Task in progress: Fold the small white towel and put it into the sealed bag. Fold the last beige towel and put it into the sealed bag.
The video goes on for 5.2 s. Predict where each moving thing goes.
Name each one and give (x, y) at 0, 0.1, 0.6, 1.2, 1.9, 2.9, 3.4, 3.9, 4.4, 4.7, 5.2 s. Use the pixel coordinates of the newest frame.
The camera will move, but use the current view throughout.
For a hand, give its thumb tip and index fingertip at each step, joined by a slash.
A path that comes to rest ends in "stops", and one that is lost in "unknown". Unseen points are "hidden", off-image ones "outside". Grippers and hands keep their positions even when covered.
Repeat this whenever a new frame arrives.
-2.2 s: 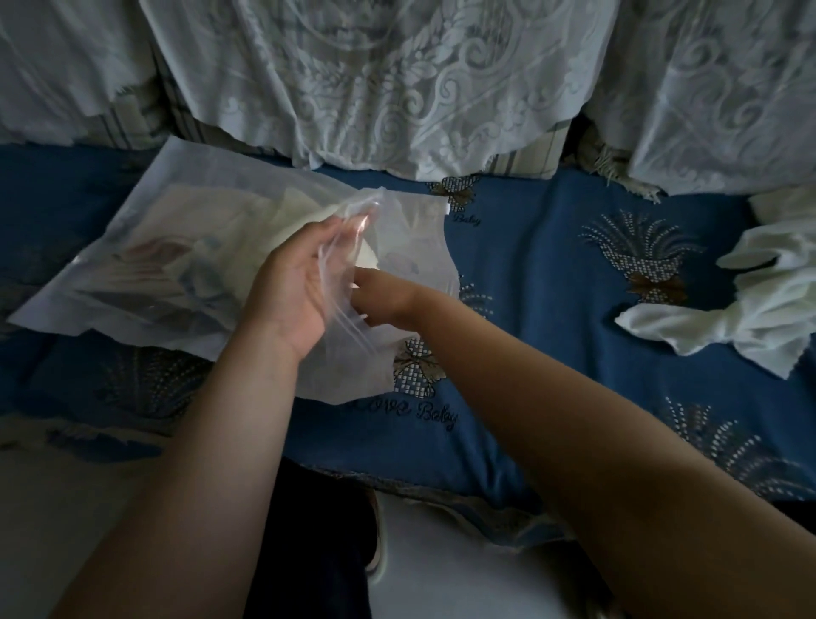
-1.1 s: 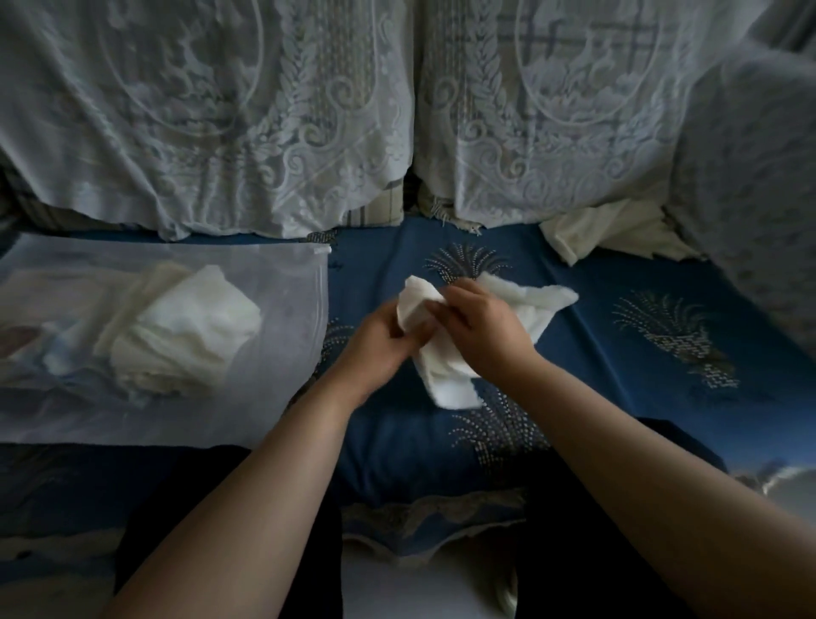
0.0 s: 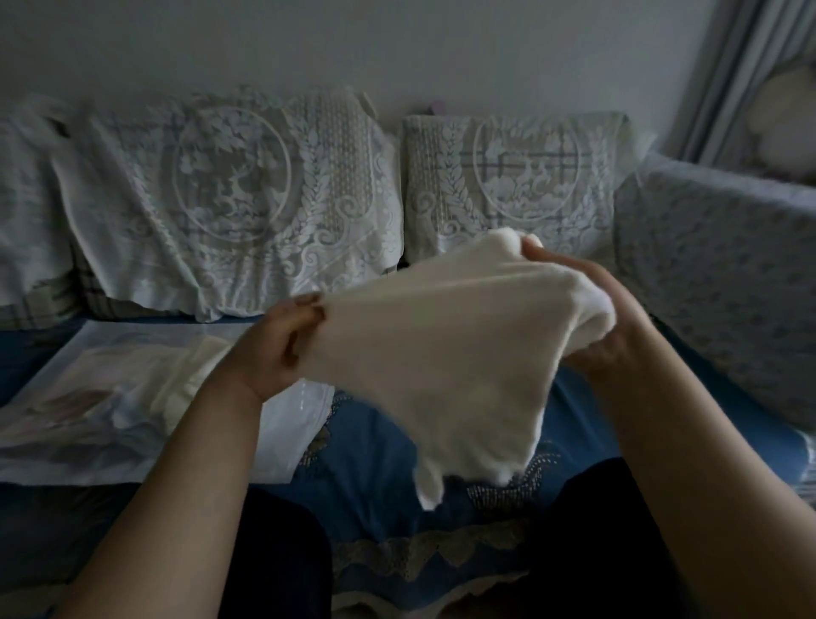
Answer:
small white towel: (459, 351) (445, 344) (422, 254) (424, 442) (429, 410) (409, 376) (355, 384) (343, 373) (279, 334) (283, 346) (283, 346)
clear plastic zip bag: (159, 402) (159, 402) (159, 402) (159, 402) (159, 402) (159, 402) (163, 398) (169, 404) (165, 397) (179, 398) (212, 399)
left hand: (345, 316)/(351, 318) (317, 275)/(334, 274) (293, 172)/(316, 172) (340, 462)/(332, 480) (384, 407)/(368, 391) (343, 334)/(338, 337) (319, 328)/(316, 333) (318, 378)/(290, 335) (272, 334)/(274, 324) (298, 332)/(292, 315) (411, 354)/(411, 355)
right hand: (523, 248)/(501, 266) (538, 226)/(514, 244) (537, 174)/(530, 187) (515, 473)/(522, 485) (458, 410)/(467, 374) (459, 344)/(458, 345) (354, 373)/(362, 364) (314, 400)/(319, 372) (268, 361)/(261, 368) (298, 369)/(286, 365) (460, 351)/(472, 338)

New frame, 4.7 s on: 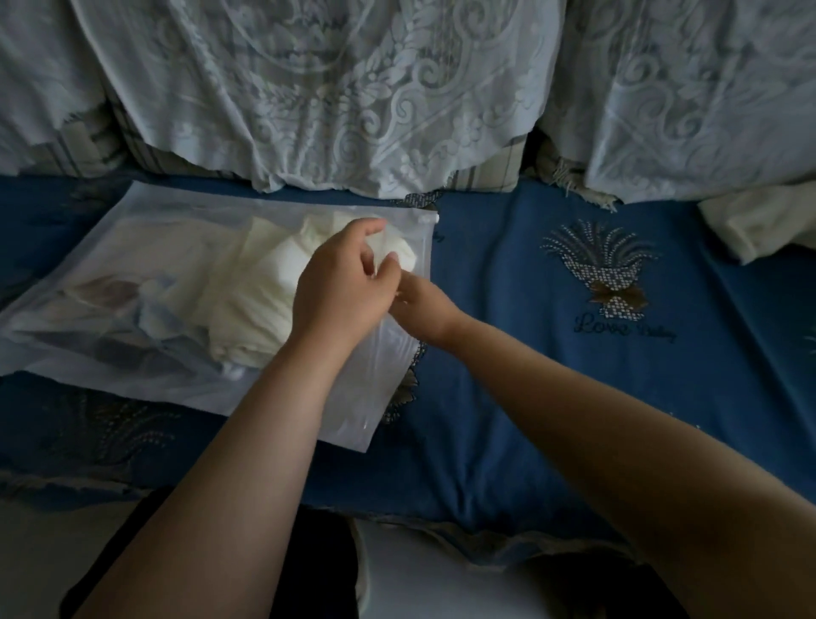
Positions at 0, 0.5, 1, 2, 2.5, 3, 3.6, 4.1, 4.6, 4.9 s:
beige towel: (762, 219) (762, 219) (762, 219) (679, 332) (587, 348) (552, 355) (527, 342) (580, 286) (627, 266) (643, 205)
clear plastic zip bag: (229, 304) (270, 310) stops
left hand: (392, 247)/(384, 214) (565, 302)/(559, 298) (621, 295)/(616, 292) (756, 400)/(744, 398) (544, 342)/(549, 368) (500, 335)/(500, 340) (462, 348)/(463, 347) (427, 204)/(439, 236) outside outside
right hand: (382, 291)/(365, 281) (615, 289)/(634, 269) (691, 255)/(751, 249) outside (733, 428)/(742, 419) (688, 382)/(690, 392) (643, 347)/(635, 364) outside outside outside

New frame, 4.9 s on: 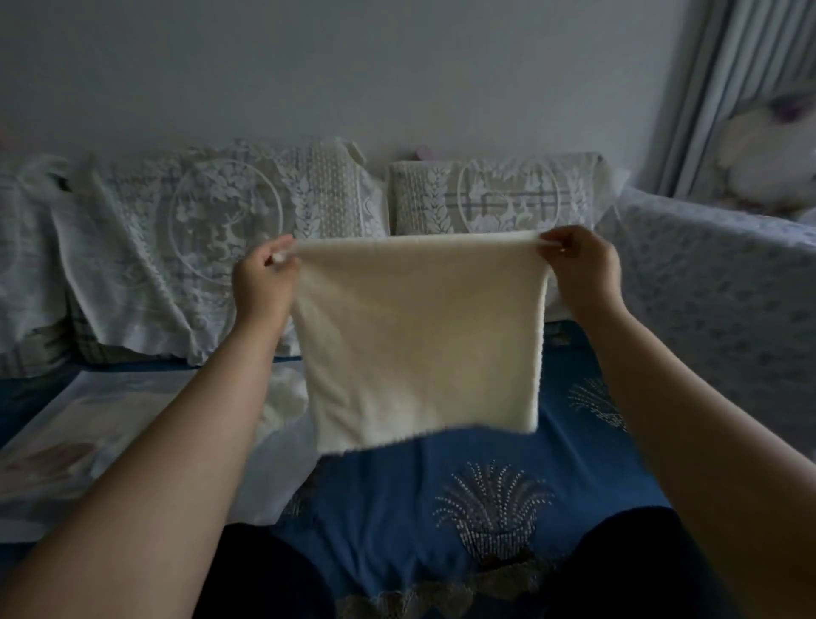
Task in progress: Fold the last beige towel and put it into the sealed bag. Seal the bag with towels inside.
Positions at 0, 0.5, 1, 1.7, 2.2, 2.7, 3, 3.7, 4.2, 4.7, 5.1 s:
beige towel: (421, 334) (450, 439) (443, 453) (387, 444) (303, 397) (262, 424) (266, 449) (287, 454) stops
clear plastic zip bag: (134, 444) (134, 444) (134, 444) (134, 444) (137, 427) (154, 419) (159, 427) (167, 431) (165, 440) (171, 443) (177, 441)
left hand: (296, 255)/(291, 236) (340, 448)/(339, 451) (354, 421)/(350, 398) (272, 435)/(273, 392) (277, 428)/(270, 379) (257, 447)/(267, 387) (248, 459)/(260, 397) (269, 463)/(272, 406) (312, 467)/(320, 454) (301, 408)/(301, 388) (302, 409)/(311, 391)
right hand: (545, 245)/(545, 235) (570, 455)/(567, 453) (514, 431)/(562, 441) (372, 509)/(370, 453) (294, 427)/(296, 421) (247, 464)/(243, 466) (252, 469)/(247, 453) (283, 424)/(255, 449) (302, 442)/(298, 451) (323, 424)/(327, 430) (316, 401)/(324, 405)

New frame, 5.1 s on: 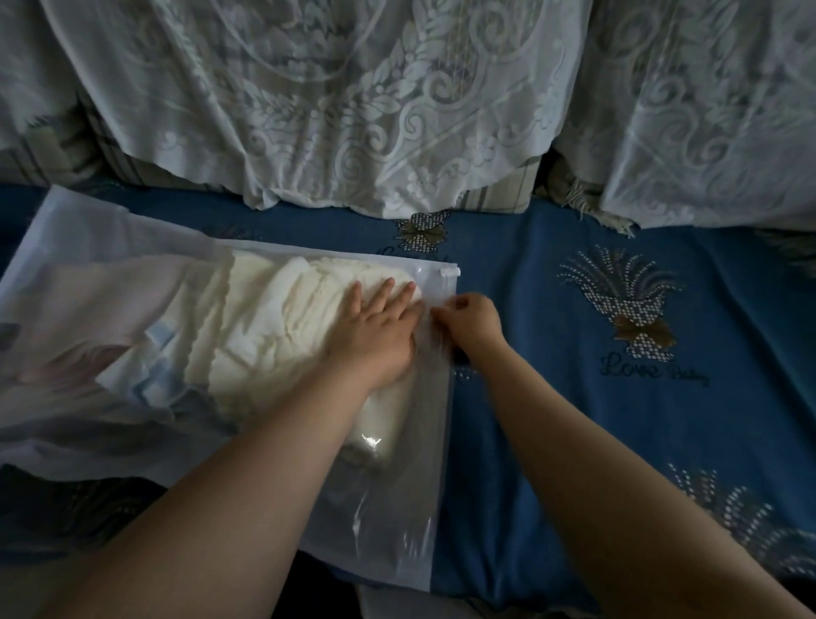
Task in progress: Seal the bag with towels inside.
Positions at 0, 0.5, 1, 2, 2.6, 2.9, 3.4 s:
clear plastic zip bag: (229, 370) (233, 367) (252, 362) (270, 358) (228, 372) (225, 372) (230, 380)
left hand: (412, 321)/(422, 290) (423, 286)/(426, 265) (451, 264)/(446, 272) (476, 335)/(476, 329) (458, 325)/(451, 323) (452, 320)/(446, 319) (446, 322)/(441, 317)
right hand: (428, 307)/(437, 313) (445, 264)/(444, 285) (440, 271)/(445, 286) (439, 366)/(465, 380) (442, 426)/(456, 444) (447, 467)/(465, 492) (451, 509)/(465, 542)

